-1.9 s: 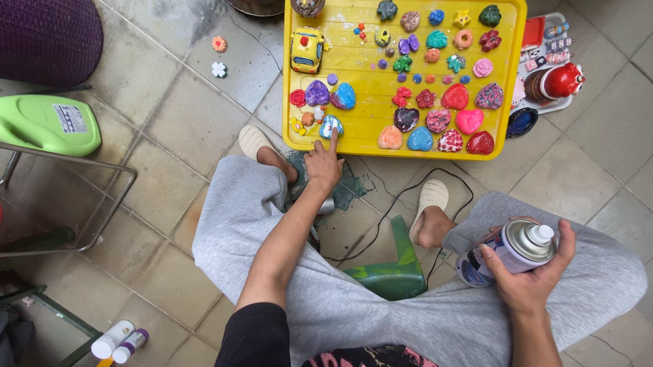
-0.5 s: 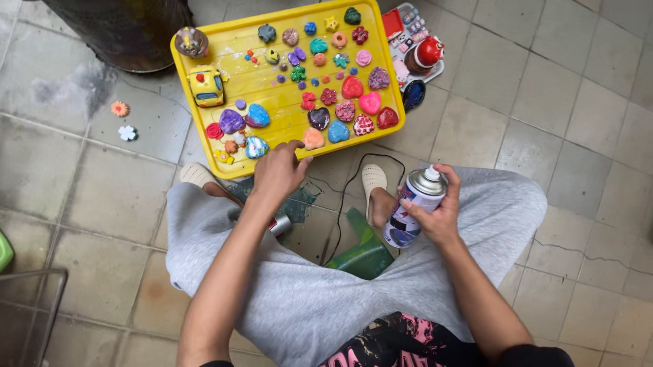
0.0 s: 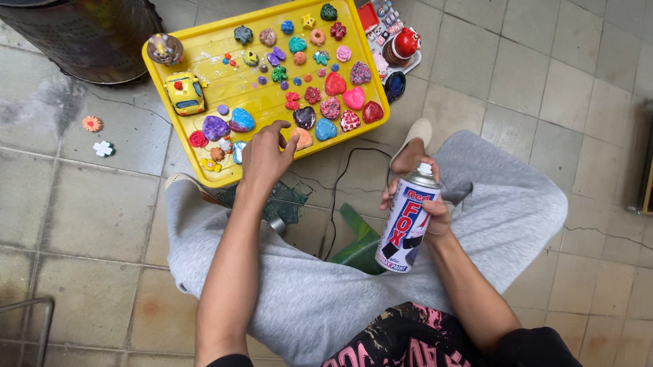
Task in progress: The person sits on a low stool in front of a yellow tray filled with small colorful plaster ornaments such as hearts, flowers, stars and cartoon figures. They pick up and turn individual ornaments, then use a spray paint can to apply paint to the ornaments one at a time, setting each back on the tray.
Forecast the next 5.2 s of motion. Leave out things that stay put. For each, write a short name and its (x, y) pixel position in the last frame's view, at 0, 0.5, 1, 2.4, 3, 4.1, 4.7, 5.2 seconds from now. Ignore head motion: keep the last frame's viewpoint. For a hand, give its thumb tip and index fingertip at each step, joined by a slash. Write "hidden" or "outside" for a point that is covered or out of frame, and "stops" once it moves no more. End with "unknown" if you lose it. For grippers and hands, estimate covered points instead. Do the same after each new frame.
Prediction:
white and purple spray paint can: (407, 222) (404, 213) (353, 175) (344, 181) (341, 181) (344, 186) (349, 182) (352, 181)
left hand: (296, 138)/(285, 127) (318, 164)/(305, 156) (275, 159)/(255, 146) (301, 179)/(287, 159) (304, 178)/(290, 159) (305, 174)/(290, 156) stops
right hand: (425, 207)/(421, 163) (412, 186)/(397, 156) (338, 164)/(347, 139) (329, 166)/(343, 145) (327, 164)/(342, 143) (328, 171)/(342, 152) (334, 167)/(349, 147) (337, 165)/(352, 146)

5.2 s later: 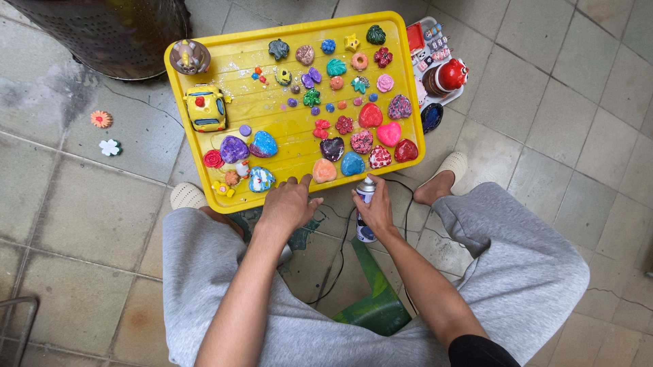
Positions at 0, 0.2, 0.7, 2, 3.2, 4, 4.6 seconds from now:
right hand: (353, 192)/(372, 174) (353, 192)/(372, 174) (353, 192)/(373, 174) (351, 187)/(371, 167) (351, 189)/(365, 165) (352, 184)/(366, 160) (350, 187)/(361, 162)

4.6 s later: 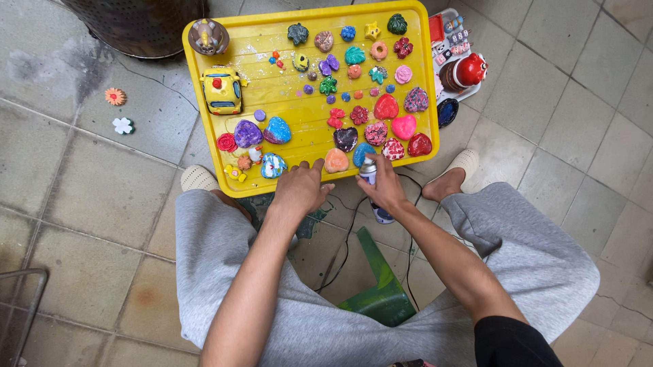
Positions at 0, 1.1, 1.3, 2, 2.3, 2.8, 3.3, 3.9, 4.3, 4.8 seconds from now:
white and purple spray paint can: (375, 192) (393, 189) (394, 186) (392, 184) (394, 187) (399, 186) (367, 195) (360, 204) (351, 205) (344, 205)
left hand: (331, 188)/(318, 164) (314, 200)/(299, 172) (318, 199)/(305, 173) (329, 196)/(318, 169) (329, 196)/(317, 169) (330, 194)/(319, 168) (329, 193)/(315, 166) (331, 189)/(314, 171) (359, 233)/(334, 199) (353, 228)/(332, 207)
right hand: (358, 178)/(371, 154) (365, 189)/(362, 162) (367, 186)/(365, 158) (364, 185)/(362, 159) (365, 188)/(362, 162) (372, 189)/(367, 164) (348, 186)/(357, 159) (345, 184)/(372, 167) (341, 178)/(359, 169) (349, 170)/(336, 186)

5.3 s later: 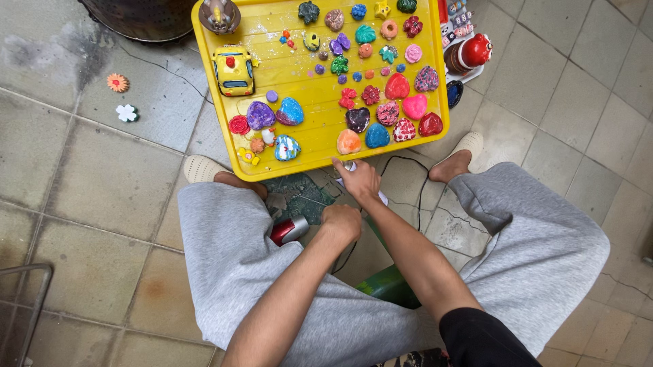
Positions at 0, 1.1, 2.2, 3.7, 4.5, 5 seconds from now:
white and purple spray paint can: (362, 185) (368, 183) (369, 183) (379, 179) (390, 156) (395, 157)
left hand: (351, 229)/(348, 221) (351, 217)/(341, 208) (334, 181)/(313, 147) (335, 176)/(313, 146) (340, 166)/(316, 138) (340, 169)/(317, 141)
right hand: (329, 157)/(346, 163) (336, 156)/(354, 165) (345, 155)/(359, 164) (341, 158)/(360, 161) (340, 142)/(367, 147) (347, 142)/(370, 143)

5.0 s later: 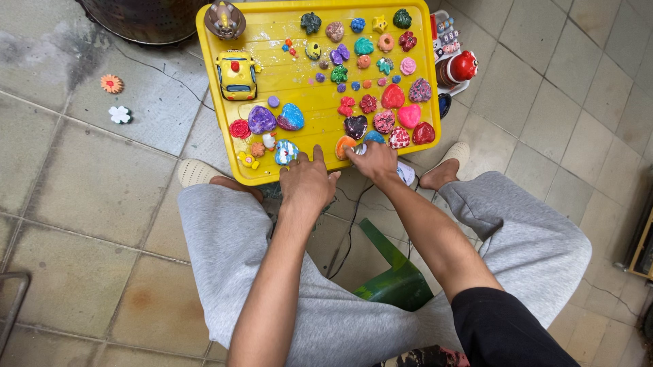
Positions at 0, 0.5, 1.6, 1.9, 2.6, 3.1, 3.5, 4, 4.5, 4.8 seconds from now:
white and purple spray paint can: (388, 165) (377, 189) (375, 192) (383, 180) (392, 188) (387, 192) (386, 189) (382, 191) stops
left hand: (337, 176)/(314, 148) (335, 181)/(314, 152) (341, 185)/(322, 155) (340, 187)/(321, 156) (339, 186)/(320, 157) (336, 190)/(318, 162) (337, 192)/(320, 162) (341, 192)/(329, 160) (345, 196)/(337, 165) (347, 196)/(342, 163)
right hand: (342, 149)/(364, 151) (356, 153)/(367, 165) (374, 152)/(374, 165) (380, 135)/(373, 150) (388, 144)/(381, 159) (391, 151)/(383, 168) (390, 149)/(383, 166) (386, 149)/(379, 166) stops

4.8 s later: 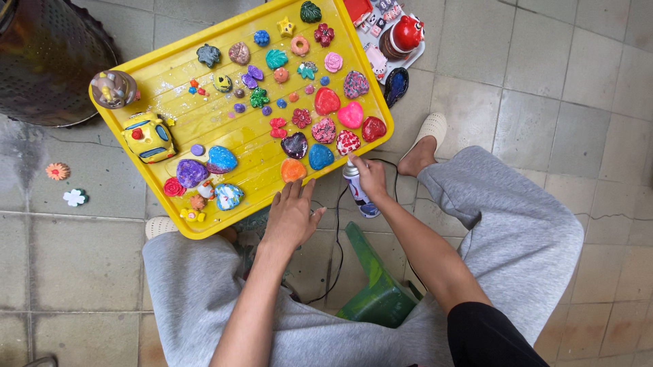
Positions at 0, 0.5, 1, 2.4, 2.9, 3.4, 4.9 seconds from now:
white and purple spray paint can: (360, 190) (363, 183) (362, 190) (370, 182) (380, 180) stops
left hand: (322, 211)/(308, 178) (319, 215)/(306, 184) (322, 223)/(309, 195) (324, 218)/(311, 188) (325, 218)/(313, 189) (330, 208)/(328, 181) (322, 222)/(323, 198)
right hand: (352, 147)/(353, 160) (352, 145)/(348, 160) (353, 149)/(352, 162) (355, 143)/(361, 150) (370, 141)/(374, 152) (370, 146)/(374, 150) (374, 137)/(373, 150)

